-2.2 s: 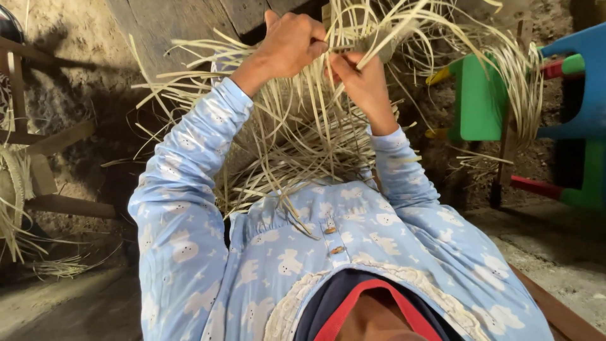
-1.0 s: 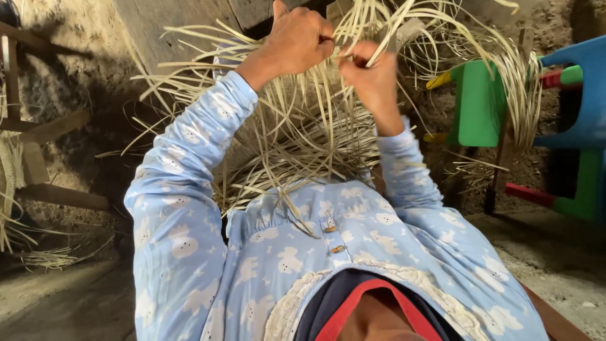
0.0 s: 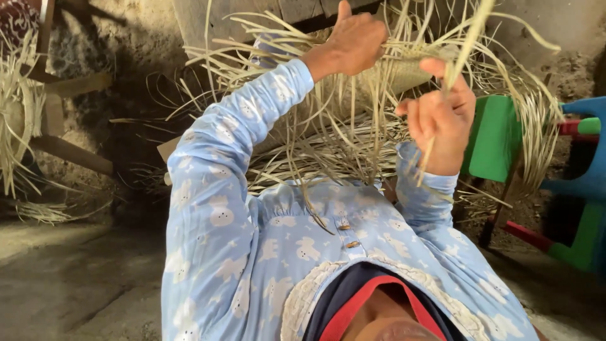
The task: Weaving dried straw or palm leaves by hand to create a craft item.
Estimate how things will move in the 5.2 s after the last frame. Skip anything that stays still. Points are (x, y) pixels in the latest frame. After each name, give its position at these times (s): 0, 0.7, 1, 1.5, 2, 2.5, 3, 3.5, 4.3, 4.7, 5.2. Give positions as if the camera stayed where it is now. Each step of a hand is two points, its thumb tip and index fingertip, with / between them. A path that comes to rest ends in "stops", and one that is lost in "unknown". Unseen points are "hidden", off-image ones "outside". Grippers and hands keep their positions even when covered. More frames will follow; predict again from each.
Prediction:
woven straw mat with loose strands: (336, 99) (347, 97) (350, 97) (352, 101) (351, 97) (351, 102) (353, 100) stops
left hand: (376, 45)/(368, 53) (386, 49)/(374, 48) (392, 56)/(377, 57) (388, 65)/(370, 70) (383, 59)/(377, 66) (395, 62)/(374, 59) (396, 59)/(384, 60) (397, 65)/(383, 69) (395, 59)/(377, 54) (399, 68)/(387, 61) (396, 58)/(383, 54)
right hand: (432, 100)/(429, 62) (424, 54)/(411, 55) (396, 76)/(388, 77) (405, 60)/(404, 67) (399, 48)/(398, 54) (390, 82)/(388, 74) (403, 77)/(396, 78) (402, 75)/(396, 82) (412, 62)/(410, 59) (395, 82)/(393, 76) (439, 74)/(435, 61)

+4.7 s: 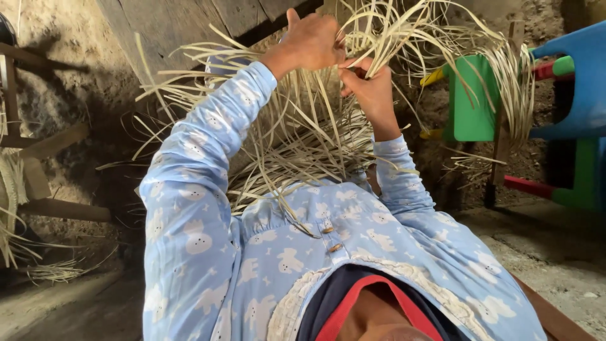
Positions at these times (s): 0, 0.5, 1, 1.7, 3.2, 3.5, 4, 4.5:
left hand: (343, 55)/(327, 53) (339, 46)/(324, 46) (342, 47)/(329, 47) (342, 59)/(331, 58) (348, 51)/(335, 49) (342, 63)/(337, 57) (345, 50)/(328, 50) (348, 42)/(328, 40)
right hand: (340, 71)/(337, 66) (371, 57)/(364, 44) (338, 65)/(334, 70) (352, 41)/(350, 46) (347, 65)/(346, 68) (359, 47)/(360, 46) (358, 36)/(361, 47) (343, 63)/(344, 58)

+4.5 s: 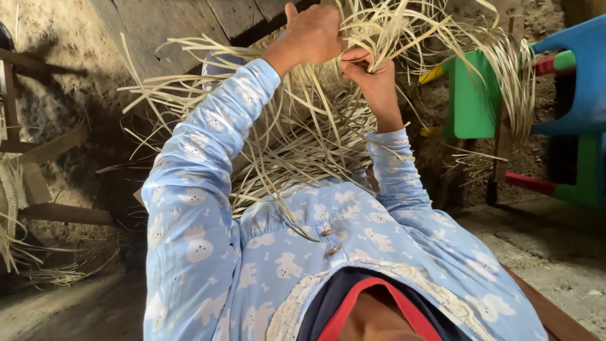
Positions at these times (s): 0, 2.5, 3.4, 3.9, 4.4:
woven straw mat with loose strands: (305, 99) (282, 107) stops
left hand: (346, 42)/(325, 41) outside/(10, 38) (43, 168)/(13, 156) (94, 117)/(93, 105) (122, 77)/(131, 72)
right hand: (340, 64)/(342, 59) (396, 79)/(398, 76) (419, 78)/(415, 70) (413, 83)/(443, 56) (424, 90)/(430, 100)

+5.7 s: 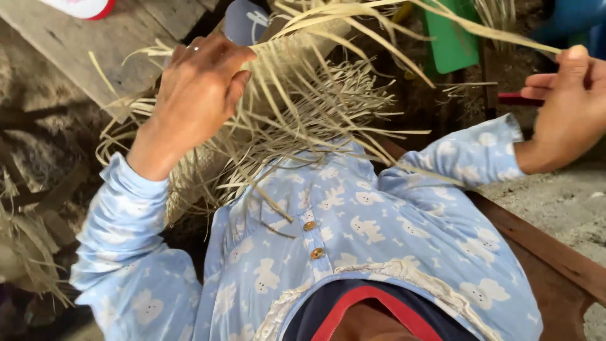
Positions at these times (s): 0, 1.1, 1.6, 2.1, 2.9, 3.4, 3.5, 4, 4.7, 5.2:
woven straw mat with loose strands: (258, 90) (274, 90) (274, 77) (274, 80) (269, 78) (264, 81) (260, 82) (253, 85) (253, 86) (264, 81)
left hand: (244, 75)/(250, 59) (300, 54)/outside outside (300, 0)/(282, 9) unknown
right hand: (577, 52)/(560, 61) (354, 97)/(351, 100) (314, 18)/(313, 32) (317, 9)/(325, 27) (298, 29)/(294, 26) (317, 31)/(310, 29) (313, 23)/(305, 25) (298, 31)/(296, 33) (299, 27)/(295, 31) (286, 20)/(290, 24)

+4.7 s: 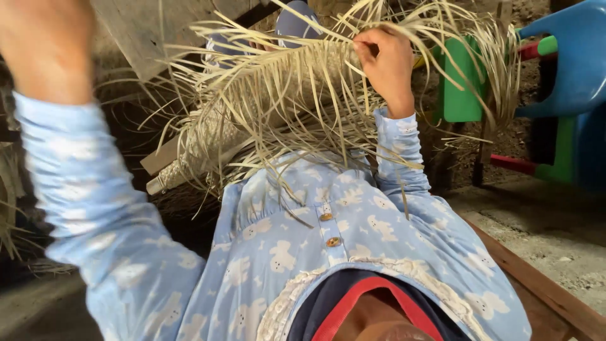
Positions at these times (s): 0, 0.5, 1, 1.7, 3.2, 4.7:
woven straw mat with loose strands: (289, 87) (301, 85) (307, 77) (302, 78) (300, 85) (298, 85)
right hand: (358, 45)/(355, 47) (351, 36)/(355, 40) (362, 27)/(361, 22) (322, 20)/(324, 22) (367, 7)/(364, 17) (344, 59)/(346, 52)

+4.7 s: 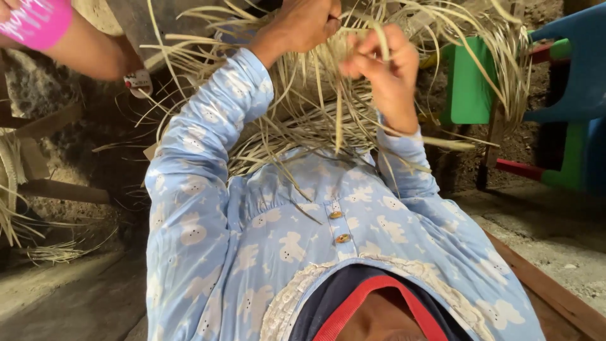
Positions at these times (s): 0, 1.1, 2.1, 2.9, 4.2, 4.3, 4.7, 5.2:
left hand: (337, 20)/(321, 28) (330, 32)/(327, 40) (343, 21)/(325, 29) (342, 17)/(326, 16) (347, 22)/(328, 28) (345, 22)/(328, 27) (352, 21)/(329, 25) (343, 21)/(331, 27)
right hand: (357, 56)/(360, 49) (363, 14)/(362, 16) (332, 52)/(334, 54) (353, 40)/(345, 38) (355, 17)/(351, 14) (354, 17)/(354, 15) (342, 43)/(340, 40) (352, 39)/(356, 33)

